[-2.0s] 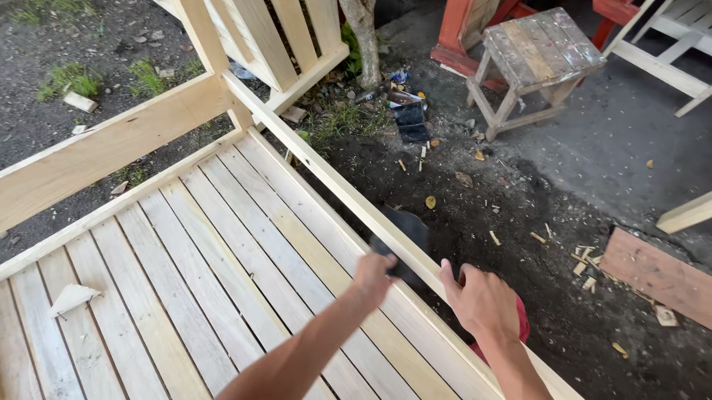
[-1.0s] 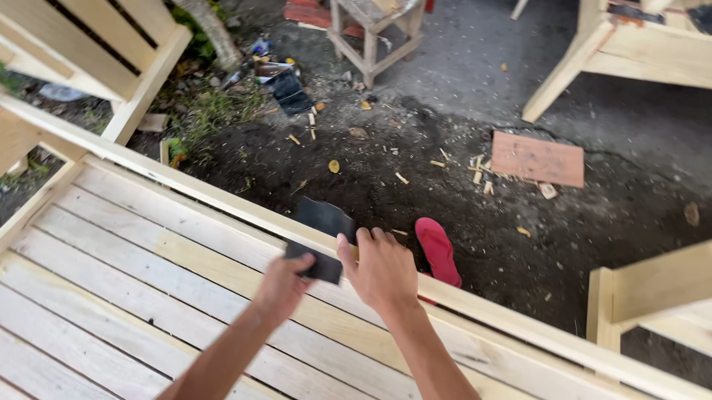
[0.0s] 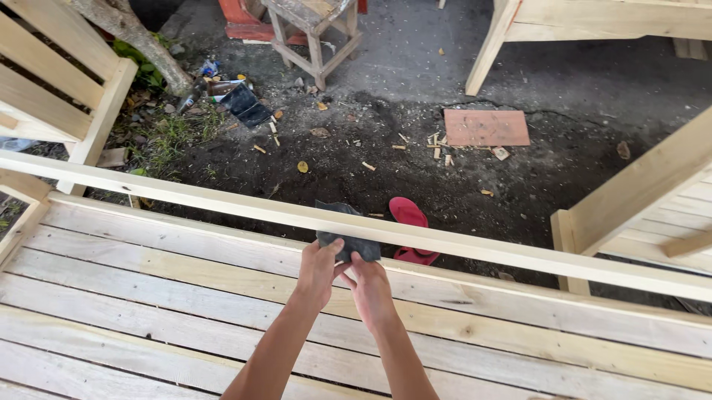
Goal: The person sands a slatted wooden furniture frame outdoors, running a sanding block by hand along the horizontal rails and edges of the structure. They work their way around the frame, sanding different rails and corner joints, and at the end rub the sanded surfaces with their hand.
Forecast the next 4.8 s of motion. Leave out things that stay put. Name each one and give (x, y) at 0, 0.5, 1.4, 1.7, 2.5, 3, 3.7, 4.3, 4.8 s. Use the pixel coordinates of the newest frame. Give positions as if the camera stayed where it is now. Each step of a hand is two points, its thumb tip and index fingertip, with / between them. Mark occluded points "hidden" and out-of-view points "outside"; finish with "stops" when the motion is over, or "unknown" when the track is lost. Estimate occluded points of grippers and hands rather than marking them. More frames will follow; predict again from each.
dark gray sandpaper sheet: (347, 233) (355, 230) (464, 247) (560, 267) (475, 260) (516, 256) (505, 257) (486, 246) (451, 241)
left hand: (341, 239)/(347, 238) (331, 283)/(345, 298) (357, 314)/(359, 329) stops
right hand: (359, 253)/(348, 247) (372, 249)/(368, 240) (473, 270)/(469, 273) (573, 292)/(571, 277) (511, 280)/(512, 276) (512, 276)/(511, 270) (516, 280)/(515, 274) (489, 266)/(490, 261) (468, 269)/(471, 265)

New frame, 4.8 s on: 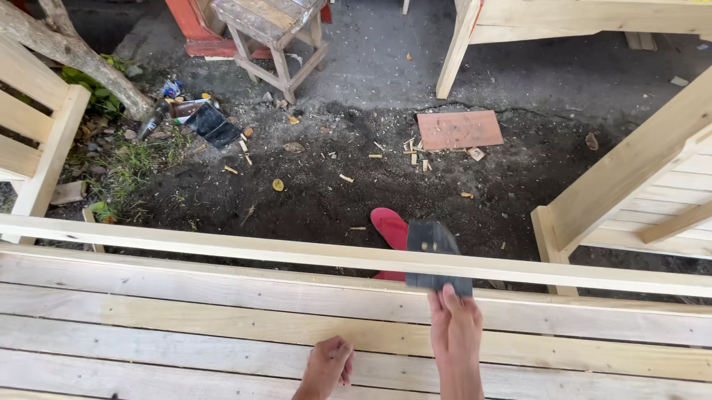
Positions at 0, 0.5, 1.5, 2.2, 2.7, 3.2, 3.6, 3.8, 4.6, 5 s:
dark gray sandpaper sheet: (436, 258) (441, 280) (417, 271) (415, 268) (435, 256) (405, 250) (440, 249) (376, 260) (383, 264) (385, 262)
left hand: (347, 346)/(349, 360) (348, 346)/(349, 361) (348, 348)/(350, 362) (350, 348)/(351, 362) (351, 345)/(350, 358) (350, 198)/(332, 207) (285, 228)/(279, 249) (283, 229)/(277, 249) (285, 223)/(276, 251) (285, 221)/(276, 238)
right hand: (456, 287)/(458, 281) (450, 294)/(452, 286) (441, 292)/(443, 282) (433, 290)/(433, 280) (437, 284)/(437, 277) (415, 280)/(418, 275) (444, 280)/(447, 268) (400, 288)/(400, 282) (413, 291)/(416, 285) (418, 293)/(423, 291)

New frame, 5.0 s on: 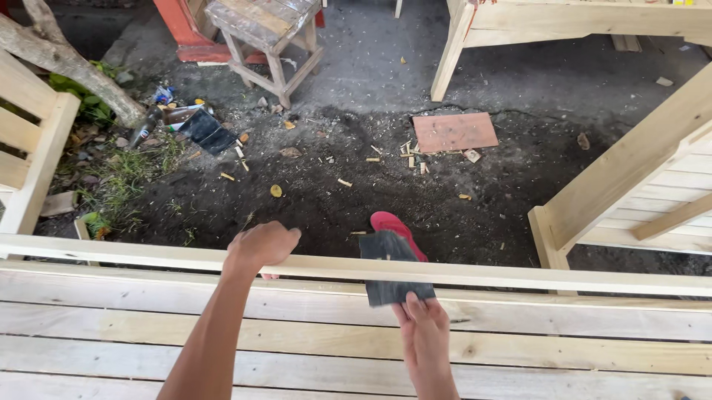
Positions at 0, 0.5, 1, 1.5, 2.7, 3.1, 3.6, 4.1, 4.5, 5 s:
dark gray sandpaper sheet: (394, 268) (392, 259) (373, 265) (400, 260) (393, 259) (396, 251) (378, 246) (375, 265) (358, 262) (414, 254)
left hand: (294, 230)/(284, 247) (294, 229)/(282, 242) (289, 233)/(282, 257) (292, 231)/(282, 243) (291, 229)/(285, 240) (287, 233)/(282, 247) (286, 233)/(281, 253) stops
right hand: (428, 298)/(433, 296) (404, 295)/(402, 283) (397, 292)/(390, 285) (410, 288)/(407, 285) (397, 288)/(389, 293) (397, 287)/(398, 278) (380, 288)/(388, 270) (387, 291)/(387, 277) (371, 289)/(371, 281) (404, 288)/(405, 279)

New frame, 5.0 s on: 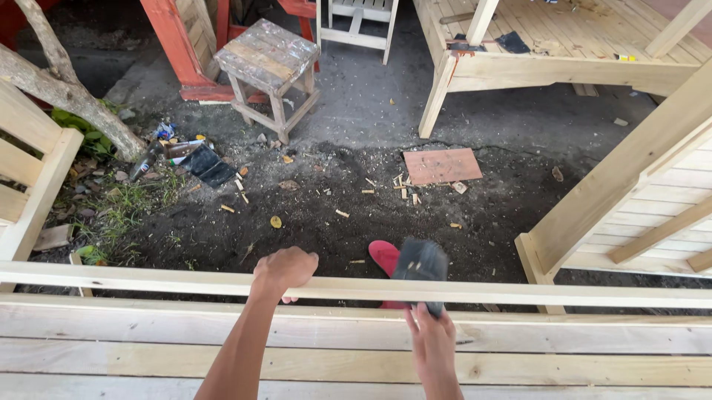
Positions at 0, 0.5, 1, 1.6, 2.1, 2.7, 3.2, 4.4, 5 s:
dark gray sandpaper sheet: (421, 276) (425, 268) (406, 279) (412, 271) (376, 274) (398, 283) (407, 274) (478, 285) (564, 281)
left hand: (308, 255)/(301, 281) (314, 252)/(300, 264) (311, 252)/(300, 276) (308, 258)/(301, 271) (310, 258)/(306, 282) (306, 254)/(300, 275) (307, 255)/(300, 276) (337, 256)/(302, 292) (524, 271)/(496, 282)
right hand: (413, 308)/(413, 300) (429, 302)/(434, 292) (422, 307)/(422, 301) (423, 306)/(423, 296) (389, 310)/(390, 300) (406, 302)/(409, 291) (414, 306)/(414, 297) (499, 313)/(498, 304) (578, 308)/(578, 300)

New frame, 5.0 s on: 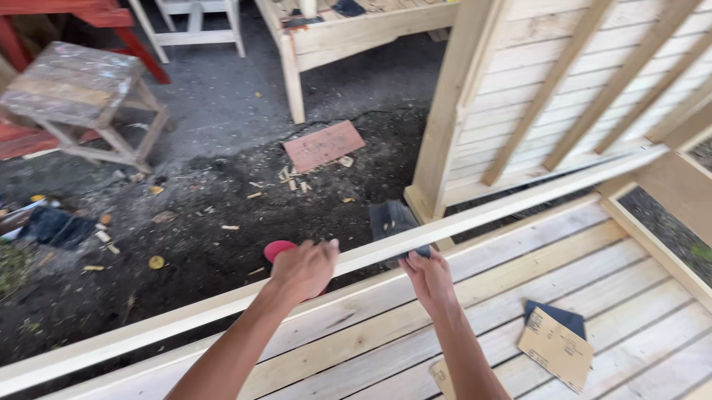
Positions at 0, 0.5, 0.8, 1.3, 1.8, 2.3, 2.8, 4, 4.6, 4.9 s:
dark gray sandpaper sheet: (398, 232) (440, 220) (451, 209) (495, 199) (502, 199) (512, 203) (513, 196) (512, 192) (505, 209) (521, 187)
left hand: (335, 243)/(324, 260) (421, 212)/(402, 206) (428, 203)/(408, 198) (470, 181)/(444, 180) (473, 182)/(447, 185) (473, 185)/(451, 191) (469, 184)/(453, 195) (476, 179)/(458, 201) stops
right hand: (414, 253)/(413, 245) (444, 245)/(444, 236) (463, 235)/(462, 222) (503, 220)/(503, 211) (525, 209)/(523, 204) (527, 217)/(521, 211) (531, 212)/(527, 206) (531, 214)/(528, 209) (533, 222)/(531, 215) (542, 207)/(540, 198)

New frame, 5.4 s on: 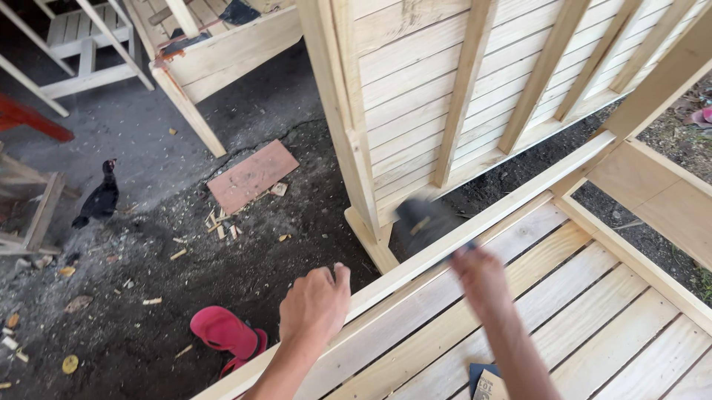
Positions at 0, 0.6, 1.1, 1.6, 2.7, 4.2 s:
dark gray sandpaper sheet: (431, 231) (453, 240) (494, 206) (529, 178) (532, 181) outside
left hand: (340, 264)/(335, 296) (343, 267)/(335, 290) (340, 264)/(331, 281) (337, 265)/(331, 280) (328, 269)/(323, 282) (330, 274)/(321, 290)
right hand: (466, 249)/(463, 238) (483, 247)/(479, 238) (521, 217)/(517, 212) (560, 185)/(557, 177) (565, 171)/(558, 164) outside

